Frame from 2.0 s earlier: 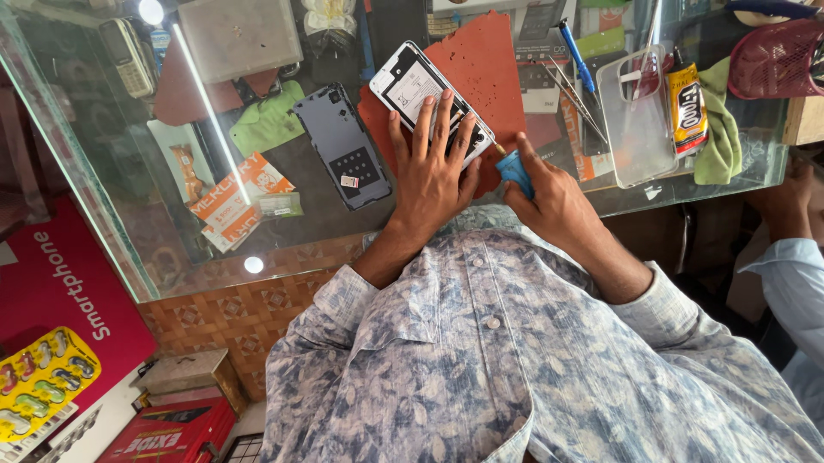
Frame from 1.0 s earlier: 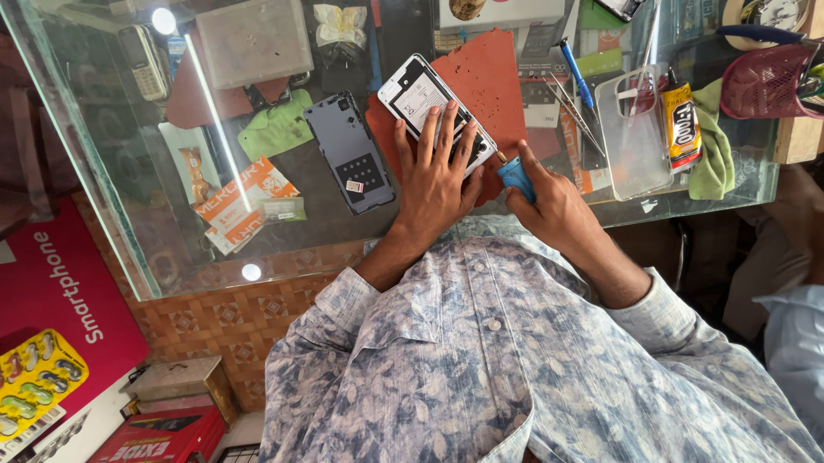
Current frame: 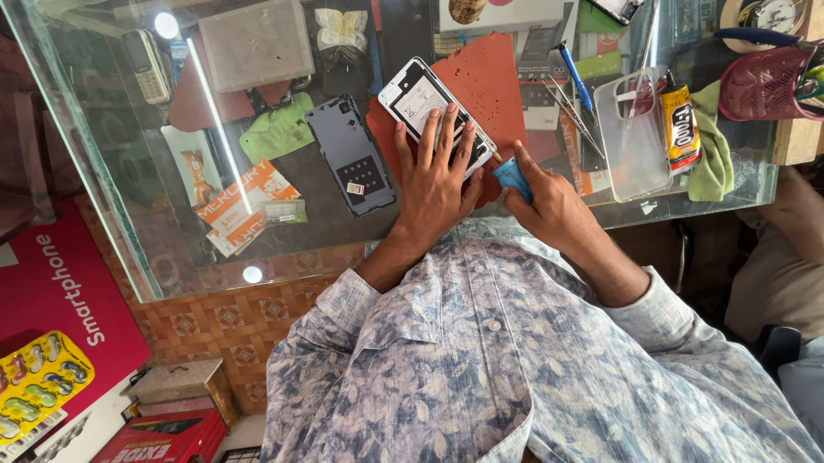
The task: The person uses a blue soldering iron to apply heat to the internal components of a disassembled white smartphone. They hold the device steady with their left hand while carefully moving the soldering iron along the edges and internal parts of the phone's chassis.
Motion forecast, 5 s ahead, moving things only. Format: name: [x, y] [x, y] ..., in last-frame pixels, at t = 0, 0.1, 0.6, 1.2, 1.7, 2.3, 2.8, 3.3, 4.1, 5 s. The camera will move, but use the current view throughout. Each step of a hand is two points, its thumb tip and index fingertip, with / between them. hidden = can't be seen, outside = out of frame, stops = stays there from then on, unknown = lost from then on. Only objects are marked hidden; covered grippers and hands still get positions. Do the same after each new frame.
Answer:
blue soldering iron: [511, 177] [511, 177] [510, 174] [518, 190] [503, 226] [513, 223] [515, 208] [529, 203] [535, 201] [524, 200]
left hand: [479, 169]/[469, 126] [480, 170]/[469, 126] [480, 169]/[469, 126] [466, 165]/[454, 126] [454, 197]/[445, 177] [441, 178]/[438, 171] [448, 160]/[444, 161] [431, 140]/[429, 134] [490, 151]/[478, 150] [379, 110]/[379, 122]
right hand: [509, 192]/[521, 140] [509, 192]/[521, 139] [507, 191]/[519, 138] [521, 211]/[511, 151] [485, 235]/[481, 200] [494, 228]/[496, 210] [496, 216]/[501, 193] [507, 209]/[513, 191] [510, 205]/[515, 186] [503, 201]/[509, 182]

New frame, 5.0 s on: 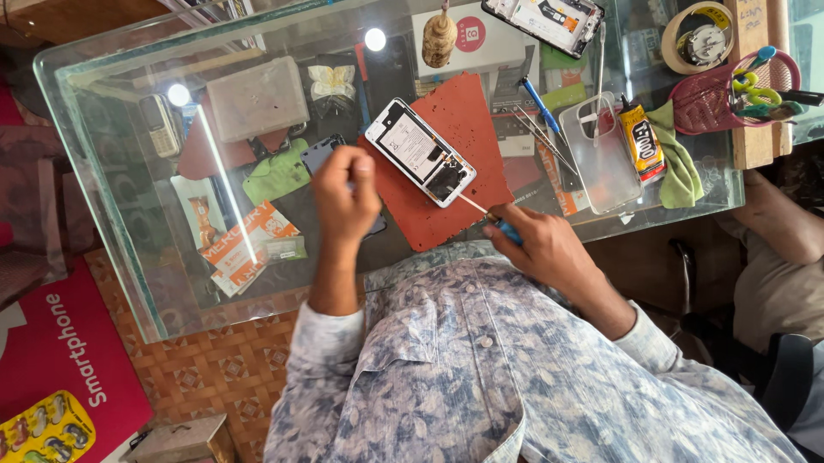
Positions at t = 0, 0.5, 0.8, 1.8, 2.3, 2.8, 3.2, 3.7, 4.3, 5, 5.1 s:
blue soldering iron: [509, 230] [512, 216] [501, 208] [497, 212] [497, 212] [496, 211] [496, 211] [496, 207] [493, 201] stops
white disassembled smartphone: [420, 153] [420, 153] [420, 153] [447, 193] stops
left hand: [365, 157]/[365, 167] [305, 168]/[284, 144] [381, 156]/[367, 129] [460, 208]/[434, 158] [458, 203]/[446, 161] [458, 206]/[446, 163] [460, 206]/[446, 163] [459, 204]/[446, 162] stops
right hand: [489, 232]/[493, 214] [493, 217]/[498, 200] [485, 212]/[487, 185] [493, 225]/[500, 184] [496, 226]/[501, 178] [497, 226]/[500, 179] [495, 227]/[499, 179] [497, 223]/[499, 175] [493, 217]/[494, 169] stops

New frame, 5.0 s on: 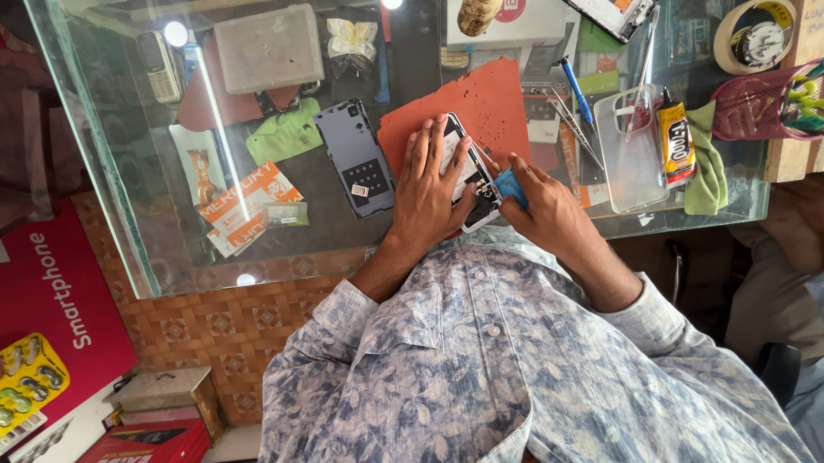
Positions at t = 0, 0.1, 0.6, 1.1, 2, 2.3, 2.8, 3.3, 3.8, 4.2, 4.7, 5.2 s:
blue soldering iron: [510, 186] [508, 184] [505, 180] [504, 174] [501, 168] [501, 171] [499, 169] [497, 168] [496, 166] stops
left hand: [473, 184]/[465, 135] [474, 183]/[464, 133] [474, 179]/[460, 130] [474, 177]/[459, 125] [474, 175]/[457, 122] [472, 175]/[456, 123] [471, 173]/[454, 121] [470, 174]/[453, 121] stops
right hand: [511, 204]/[511, 156] [508, 200]/[510, 151] [505, 196]/[500, 149] [503, 188]/[501, 142] [501, 183]/[500, 141] [502, 184]/[493, 144] [500, 182]/[490, 142] [494, 178]/[492, 137] [494, 180]/[487, 140] [495, 177]/[490, 137] stops

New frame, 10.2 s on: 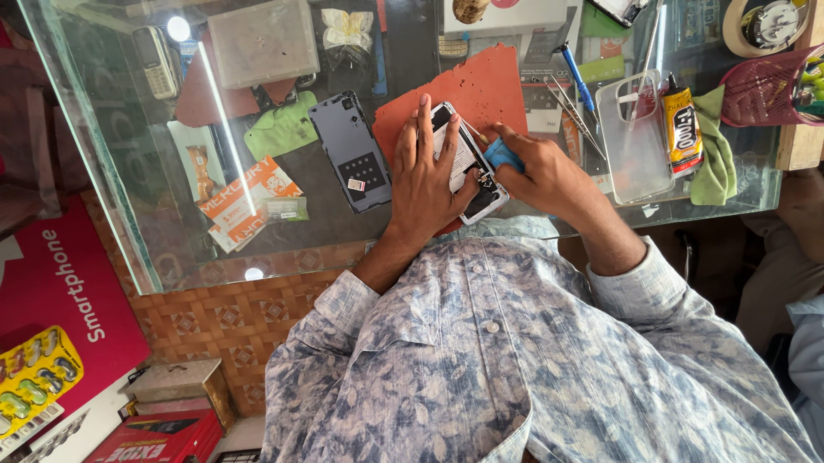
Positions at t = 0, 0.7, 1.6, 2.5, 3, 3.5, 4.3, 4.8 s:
blue soldering iron: [502, 154] [502, 155] [501, 154] [513, 203] [528, 179] [514, 175] [511, 178] [518, 187]
left hand: [473, 169]/[453, 118] [474, 168]/[453, 116] [474, 167]/[451, 115] [440, 171]/[435, 172] [334, 107]/[322, 133] [481, 177]/[465, 128] stops
right hand: [501, 170]/[488, 124] [499, 169]/[491, 124] [498, 167]/[487, 125] [522, 218]/[497, 173] [527, 199]/[526, 143] [514, 192]/[518, 139] [512, 193]/[517, 145] [520, 203]/[521, 152]

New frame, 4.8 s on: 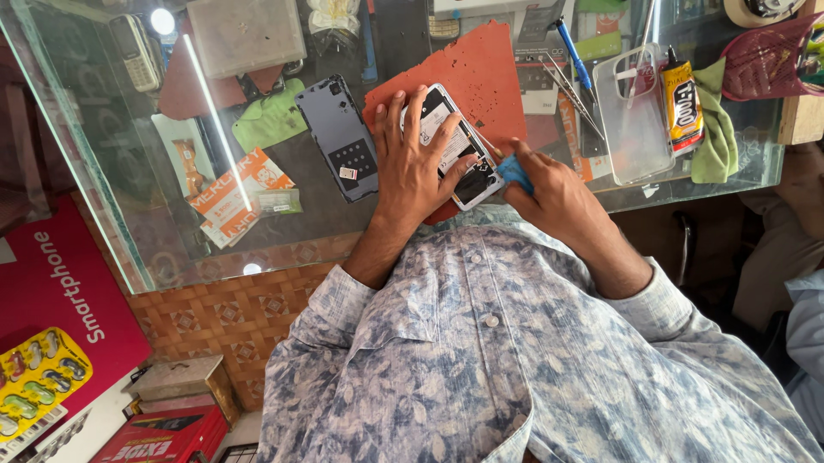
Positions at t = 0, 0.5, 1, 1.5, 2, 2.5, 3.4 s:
blue soldering iron: [514, 172] [529, 187] [534, 203] [494, 155] [471, 150] [469, 151] [463, 143]
left hand: [476, 157]/[452, 114] [475, 158]/[452, 112] [482, 186]/[466, 132] [437, 139]/[391, 101] [437, 139]/[395, 102] [437, 139]/[394, 101] [435, 132]/[393, 95]
right hand: [516, 189]/[515, 136] [525, 203]/[521, 154] [531, 219]/[527, 167] [494, 171]/[500, 115] [473, 167]/[476, 118] [471, 167]/[479, 119] [465, 159]/[473, 111]

